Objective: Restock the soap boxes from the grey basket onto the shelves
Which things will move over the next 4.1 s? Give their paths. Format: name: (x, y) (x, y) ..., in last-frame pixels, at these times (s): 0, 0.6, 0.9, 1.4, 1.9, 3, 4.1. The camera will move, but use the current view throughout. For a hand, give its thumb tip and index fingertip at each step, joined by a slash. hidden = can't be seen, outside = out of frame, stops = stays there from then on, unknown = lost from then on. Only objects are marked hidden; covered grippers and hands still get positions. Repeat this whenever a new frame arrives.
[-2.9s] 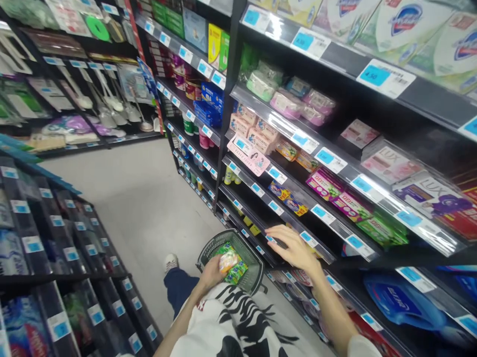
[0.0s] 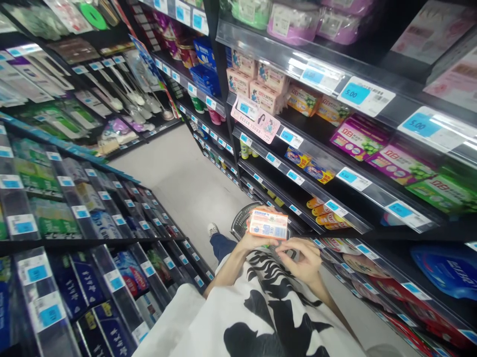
orange soap box: (268, 224) (288, 239) (286, 245) (310, 142) hidden hidden hidden
left hand: (276, 244)/(275, 214) (281, 244)/(292, 225) (284, 260)/(295, 236) (302, 147)/(310, 131) (310, 122)/(326, 113) (328, 125)/(338, 114) (331, 138)/(340, 125)
right hand: (279, 249)/(280, 245) (283, 243)/(286, 232) (282, 251)/(287, 242) (289, 256)/(282, 252) (294, 260)/(286, 257) (289, 256)/(282, 256) (286, 256)/(279, 253)

